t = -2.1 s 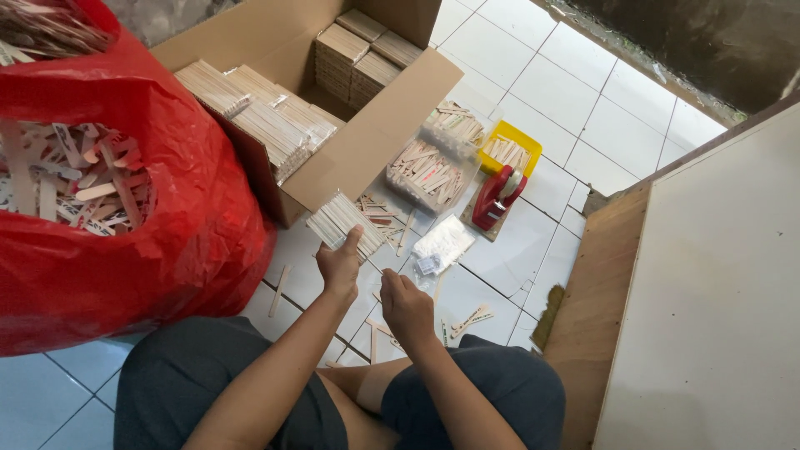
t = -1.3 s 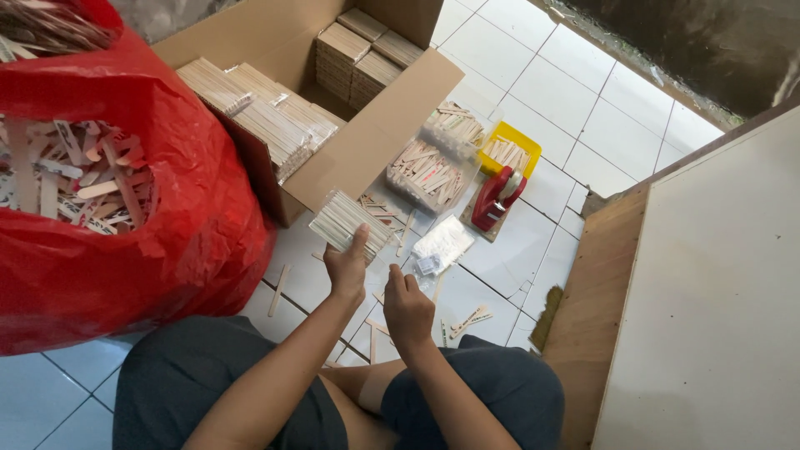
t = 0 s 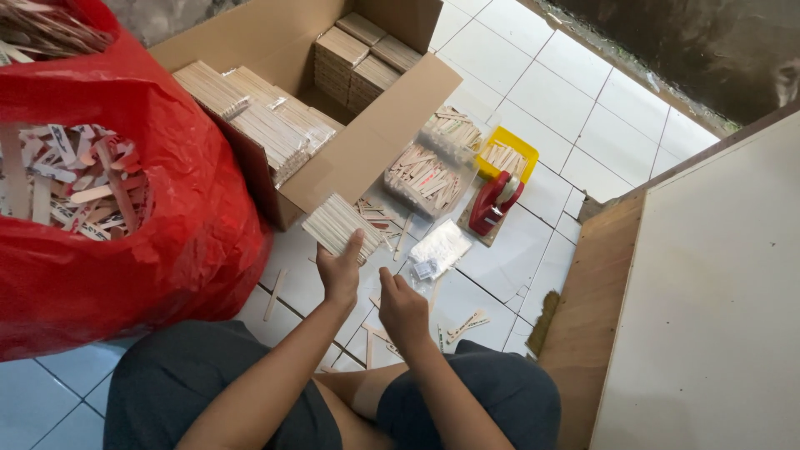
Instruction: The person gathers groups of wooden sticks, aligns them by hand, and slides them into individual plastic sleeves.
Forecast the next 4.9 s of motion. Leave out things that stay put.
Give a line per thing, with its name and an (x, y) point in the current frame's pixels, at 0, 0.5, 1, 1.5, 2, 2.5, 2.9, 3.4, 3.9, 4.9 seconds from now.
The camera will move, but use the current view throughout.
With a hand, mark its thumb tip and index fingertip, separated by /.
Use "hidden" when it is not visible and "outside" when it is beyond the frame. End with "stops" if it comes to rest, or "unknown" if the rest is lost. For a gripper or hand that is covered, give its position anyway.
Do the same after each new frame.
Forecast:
bundle of wooden sticks in a clear plastic sleeve: (341, 230) (352, 225) (356, 225) (345, 221) (348, 226) (358, 225) (358, 219) (361, 222) (369, 223) (357, 222)
left hand: (362, 230)/(339, 229) (368, 236)/(348, 225) (369, 246)/(354, 226) (362, 238)/(344, 225) (367, 241)/(346, 230) (376, 242)/(355, 224) (374, 239)/(354, 223) (377, 237)/(358, 222) (382, 241)/(369, 225) (378, 240)/(368, 243)
right hand: (387, 279)/(381, 269) (396, 272)/(389, 267) (399, 272)/(390, 267) (390, 276)/(385, 266) (393, 276)/(390, 265) (397, 273)/(390, 267) (399, 271)/(393, 262) (396, 275)/(393, 261) (410, 269)/(401, 260) (394, 273)/(388, 264)

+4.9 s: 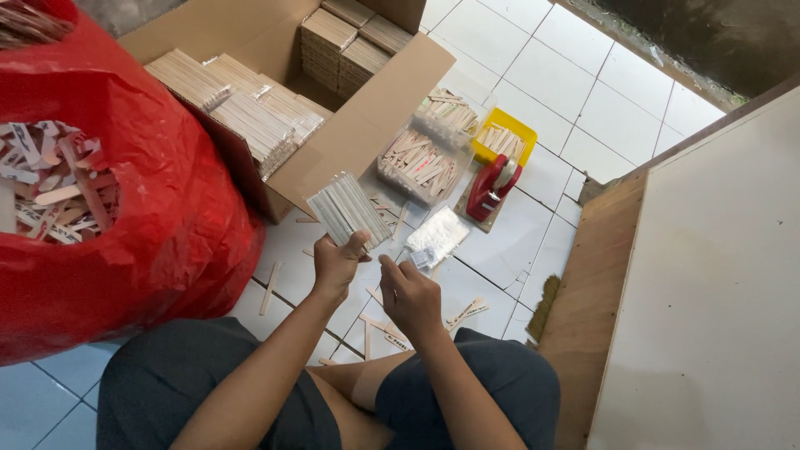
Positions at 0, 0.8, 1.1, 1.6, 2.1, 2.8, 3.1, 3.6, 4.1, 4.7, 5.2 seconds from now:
bundle of wooden sticks in a clear plastic sleeve: (349, 214) (343, 215) (339, 221) (343, 215) (350, 209) (366, 210) (351, 205) (372, 223) (350, 212) (364, 238) (370, 249)
single wooden stick: (375, 255) (374, 253) (379, 251) (379, 251) (382, 248) (392, 250) (380, 251) (394, 257) (392, 266) (383, 270) hidden
left hand: (370, 232)/(361, 235) (364, 231)/(356, 235) (361, 233)/(358, 237) (367, 233)/(361, 236) (370, 228)/(366, 231) (393, 243)/(381, 234) (361, 219)/(353, 214) (392, 243)/(381, 234) (367, 226)/(357, 223) (365, 227)/(354, 222) (375, 229)/(354, 204)
right hand: (388, 266)/(381, 257) (383, 267)/(378, 254) (388, 265)/(383, 250) (390, 264)/(383, 252) (391, 259)/(385, 248) (397, 257)/(393, 255) (384, 261)/(379, 256) (394, 262)/(392, 260) (396, 271)/(393, 270) (381, 274)/(383, 283) (366, 297)/(382, 240)

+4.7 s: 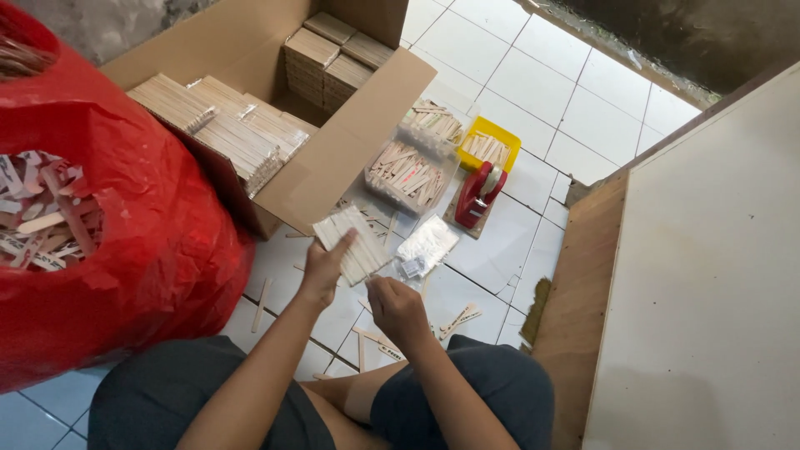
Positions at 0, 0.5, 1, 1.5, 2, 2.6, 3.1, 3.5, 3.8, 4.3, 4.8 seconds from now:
bundle of wooden sticks in a clear plastic sleeve: (352, 245) (357, 256) (361, 261) (356, 257) (356, 254) (361, 245) (359, 251) (372, 263) (373, 265) (337, 240) (321, 225)
single wooden stick: (368, 309) (368, 309) (368, 309) (368, 309) (368, 309) (368, 309) (368, 309) (368, 309) (368, 309) (362, 311) (347, 271)
left hand: (352, 235)/(342, 231) (361, 236)/(340, 212) (367, 244)/(347, 227) (362, 236)/(341, 222) (361, 234)/(338, 218) (370, 260)/(336, 215) (369, 265)/(334, 219) (372, 266)/(368, 257) (370, 266)/(370, 261) (341, 240)/(335, 237) (333, 225)/(315, 217)
right hand: (369, 280)/(372, 290) (354, 304)/(368, 247) (359, 299)/(372, 263) (358, 294)/(368, 255) (355, 296)/(367, 257) (363, 285)/(380, 243) (374, 284)/(380, 244) (386, 257)/(379, 260) (391, 258)/(382, 261) (367, 320)/(374, 310) (382, 262)/(379, 262)

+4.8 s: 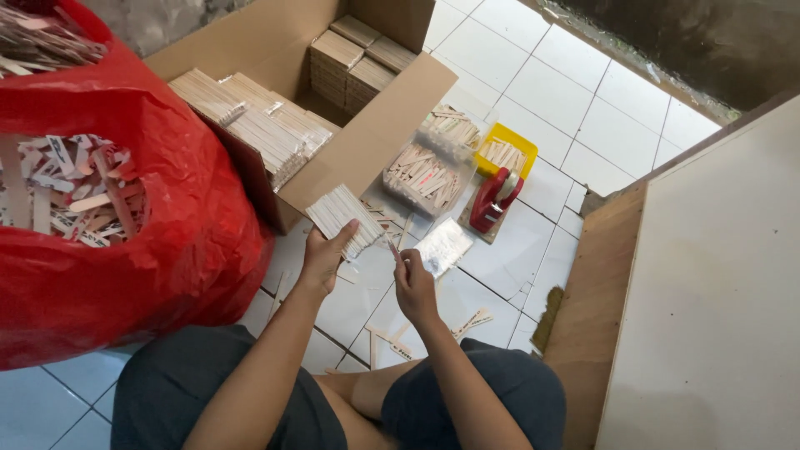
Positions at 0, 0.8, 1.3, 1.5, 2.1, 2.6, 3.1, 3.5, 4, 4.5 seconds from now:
single wooden stick: (395, 254) (379, 255) stops
right hand: (402, 260)/(399, 260) (388, 263)/(385, 268) (383, 267)/(380, 271) (388, 267)/(386, 272) (385, 265)/(381, 271) (382, 264)/(378, 267) (381, 260)/(381, 275) (385, 262)/(386, 278) (382, 258)/(387, 284) (382, 261)/(387, 275)

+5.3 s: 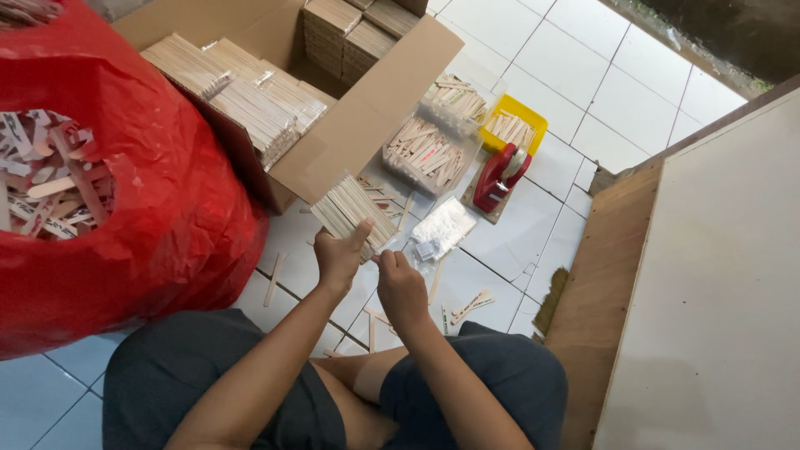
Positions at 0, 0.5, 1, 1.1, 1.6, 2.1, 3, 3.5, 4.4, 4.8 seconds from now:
bundle of wooden sticks in a clear plastic sleeve: (354, 216) (359, 199) (357, 202) (357, 202) (354, 200) (358, 201) (356, 200) (345, 230) (337, 217) (338, 217)
left hand: (374, 224)/(352, 216) (378, 224)/(360, 209) (376, 226)/(357, 210) (379, 230)/(362, 209) (375, 232)/(370, 220) (367, 214)/(369, 221) (356, 200)/(354, 198) (328, 228)/(322, 198) (342, 213)/(316, 176) (344, 212)/(315, 178)
right hand: (375, 255)/(383, 267) (383, 255)/(385, 261) (384, 255)/(382, 255) (384, 257)/(382, 254) (382, 260)/(380, 255) (384, 256)/(381, 251) (380, 256)/(375, 255) (369, 268)/(358, 270) (378, 270)/(374, 274) (379, 272)/(374, 272)

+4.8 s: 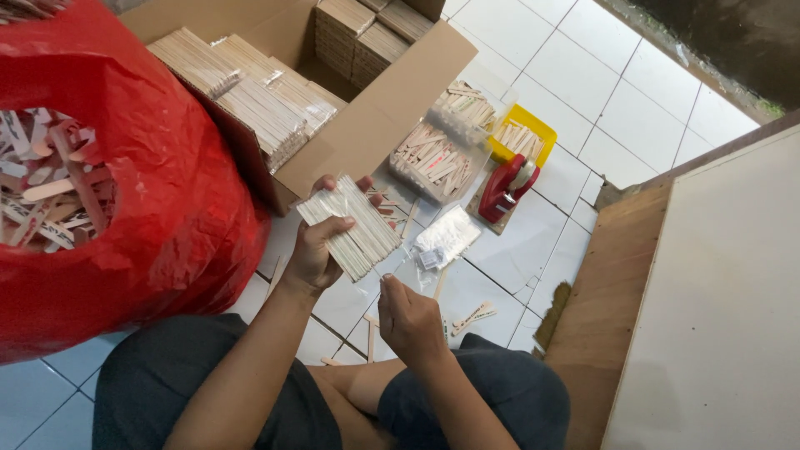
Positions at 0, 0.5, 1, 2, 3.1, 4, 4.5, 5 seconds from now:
bundle of wooden sticks in a clear plastic sleeve: (349, 226) (354, 230) (360, 231) (365, 243) (352, 254) (338, 242) (370, 259) (370, 259)
single wooden stick: (378, 273) (380, 275) (387, 271) (380, 275) (374, 278) (399, 278) hidden hidden
left hand: (355, 221)/(328, 185) (361, 225)/(333, 190) (367, 224)/(341, 190) (358, 227)/(356, 235) (367, 246)/(356, 251) (351, 229)/(337, 229) (364, 240)/(358, 241) (352, 233)/(352, 234)
right hand: (387, 283)/(381, 283) (390, 285)/(384, 284) (387, 276)/(385, 286) (383, 285)/(383, 288) (376, 283)/(381, 288) (404, 291)/(402, 277) (376, 282)/(385, 269) (368, 284)/(381, 265)

